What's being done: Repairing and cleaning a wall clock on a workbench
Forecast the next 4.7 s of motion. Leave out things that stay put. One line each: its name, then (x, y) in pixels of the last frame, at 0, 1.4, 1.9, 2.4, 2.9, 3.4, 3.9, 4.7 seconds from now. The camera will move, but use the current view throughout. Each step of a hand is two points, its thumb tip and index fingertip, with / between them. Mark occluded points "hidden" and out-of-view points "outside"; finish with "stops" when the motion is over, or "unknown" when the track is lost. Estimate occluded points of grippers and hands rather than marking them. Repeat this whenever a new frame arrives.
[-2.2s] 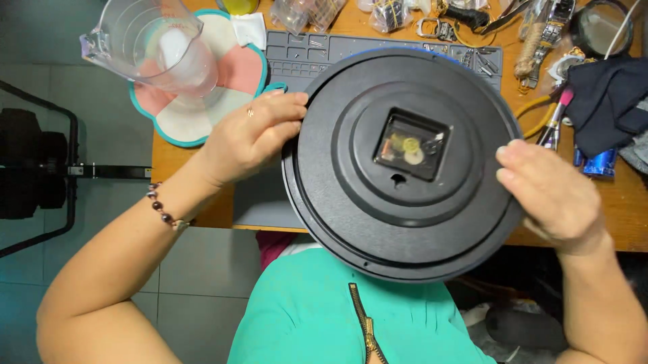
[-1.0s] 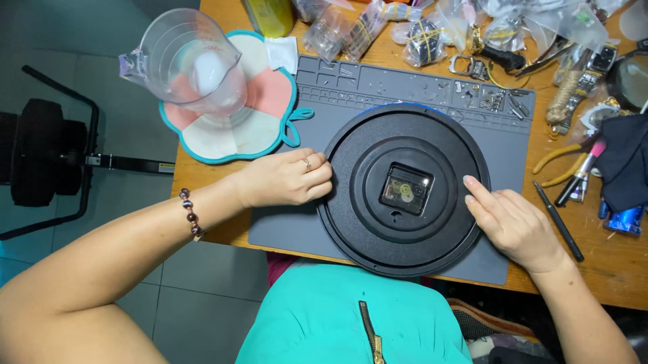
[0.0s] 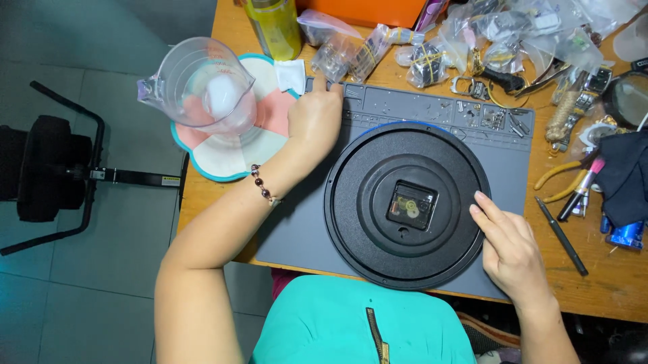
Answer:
left hand: (328, 101)/(330, 99) (336, 92)/(345, 82) (344, 89)/(355, 81) (344, 96)/(350, 89) (353, 106)/(359, 101) (381, 94)/(385, 94) (432, 108)/(431, 111) (429, 111)/(428, 114)

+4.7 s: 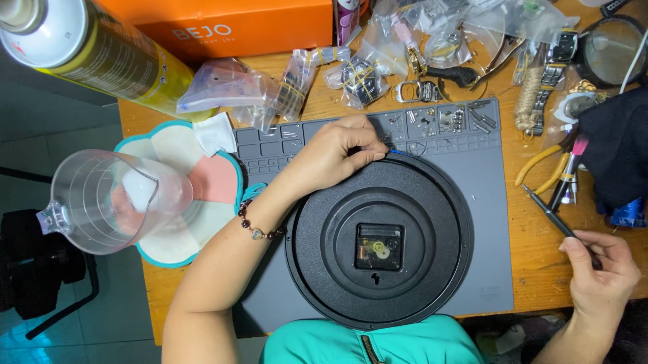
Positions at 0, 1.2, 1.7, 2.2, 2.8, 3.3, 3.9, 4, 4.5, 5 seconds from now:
slim dark precision screwdriver: (560, 224) (561, 226) (632, 221) (406, 158) (402, 158) (407, 157) hidden hidden hidden hidden
left hand: (383, 155)/(384, 156) (379, 159)/(382, 150) (376, 152)/(381, 146) (372, 157)/(383, 156) (375, 156)/(386, 156) (403, 169)/(409, 161) (406, 179)/(407, 164) (400, 167)/(397, 165) (394, 168)/(390, 163) (393, 163)/(375, 166)
right hand: (571, 237)/(580, 235) (568, 237)/(577, 236) (644, 249)/(636, 251) (427, 167)/(431, 157) (424, 170)/(429, 162) (408, 182)/(430, 151) (414, 153)/(430, 146) (405, 152)/(427, 147) (423, 152)/(418, 153) (398, 147)/(407, 150)

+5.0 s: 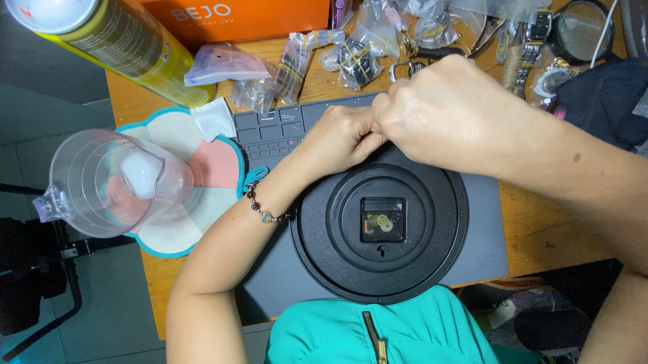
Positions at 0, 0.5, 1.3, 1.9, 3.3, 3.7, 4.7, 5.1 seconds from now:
round black wall clock: (380, 217) (378, 217) (371, 211) (371, 216) (363, 216) (359, 206) (379, 207) (378, 204)
slim dark precision screwdriver: hidden hidden (553, 180) (459, 178) (408, 103) (486, 128) (394, 103) (391, 96)
left hand: (389, 133)/(373, 137) (398, 130)/(403, 120) (355, 311)/(389, 268) (369, 313)/(392, 274) (342, 345)/(336, 288) (284, 271)/(252, 232) (362, 121)/(363, 117) (359, 115)/(363, 111)
right hand: (395, 114)/(403, 118) (394, 112)/(434, 109) (538, 218)/(538, 186) (466, 176)/(463, 168) (390, 130)/(392, 133) (472, 159)/(472, 164) (396, 119)/(401, 119) (393, 114)/(392, 109)

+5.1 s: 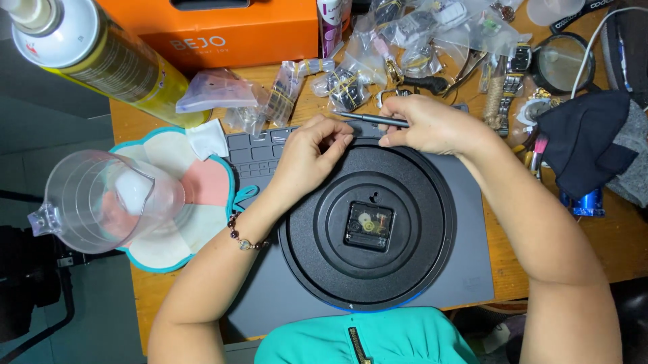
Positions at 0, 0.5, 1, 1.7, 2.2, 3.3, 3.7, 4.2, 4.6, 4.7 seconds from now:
slim dark precision screwdriver: (380, 120) (426, 129) (385, 143) hidden hidden hidden hidden hidden (507, 211) (493, 263)
left hand: (348, 139)/(352, 135) (357, 160)/(371, 147) (359, 162)/(373, 151) (361, 162)/(374, 148) (364, 161)/(375, 149) (362, 162)/(373, 148) (361, 162)/(374, 148) (361, 160)/(375, 144) (352, 162)/(359, 136) (344, 158)/(345, 128)
right hand: (381, 138)/(381, 133) (452, 132)/(450, 121) (419, 141)/(418, 151) (405, 140)/(398, 142) (407, 137)/(406, 132) (401, 138)/(409, 150) (410, 139)/(399, 129) (400, 129)/(403, 143) (509, 250)/(497, 257) (498, 286)/(474, 286)

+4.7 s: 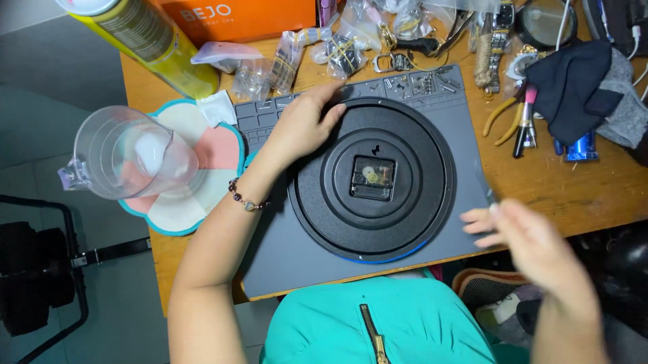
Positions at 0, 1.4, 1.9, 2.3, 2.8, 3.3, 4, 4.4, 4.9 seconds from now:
round black wall clock: (372, 180) (359, 192) stops
slim dark precision screwdriver: (488, 194) hidden (435, 97) (433, 81) (426, 82) (421, 86) (425, 92) (411, 82) (503, 279)
left hand: (343, 108)/(342, 82) (414, 126)/(413, 120) (411, 124)/(411, 116) (406, 117)/(401, 120) (401, 116)/(400, 118) (401, 118)/(396, 121) (396, 119)/(399, 119) (394, 118)/(399, 115) (340, 124)/(324, 119)
right hand: (494, 214)/(472, 220) (438, 115)/(428, 110) (425, 100)/(440, 80) (421, 88)/(407, 63) (415, 87)/(423, 75) (413, 90)/(401, 76) (408, 97)/(411, 88) (399, 89)/(412, 86) (482, 242)/(457, 254)

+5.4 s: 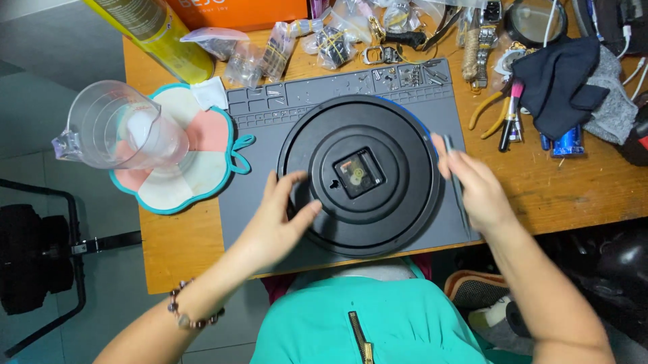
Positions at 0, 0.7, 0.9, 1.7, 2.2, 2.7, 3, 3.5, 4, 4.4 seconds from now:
round black wall clock: (359, 175) (357, 188) (356, 185) (351, 192) stops
slim dark precision screwdriver: (457, 186) (488, 253) (468, 274) (393, 65) (346, 75) (325, 85) (327, 79) (330, 71) (326, 70) (324, 75)
left hand: (315, 206)/(307, 177) (293, 119)/(298, 95) (311, 114)/(322, 96) (286, 174)/(293, 161) (317, 92)/(337, 73) (331, 107)/(336, 103) (331, 109)/(336, 107) (336, 104)/(339, 99) stops
right hand: (454, 153)/(450, 179) (485, 213)/(448, 208) (466, 235)/(445, 259) (382, 69)/(414, 82) (338, 76)/(335, 73) (324, 89)/(311, 80) (318, 84)/(298, 65) (323, 75)/(318, 63) (320, 83)/(310, 51) (322, 76)/(308, 67)

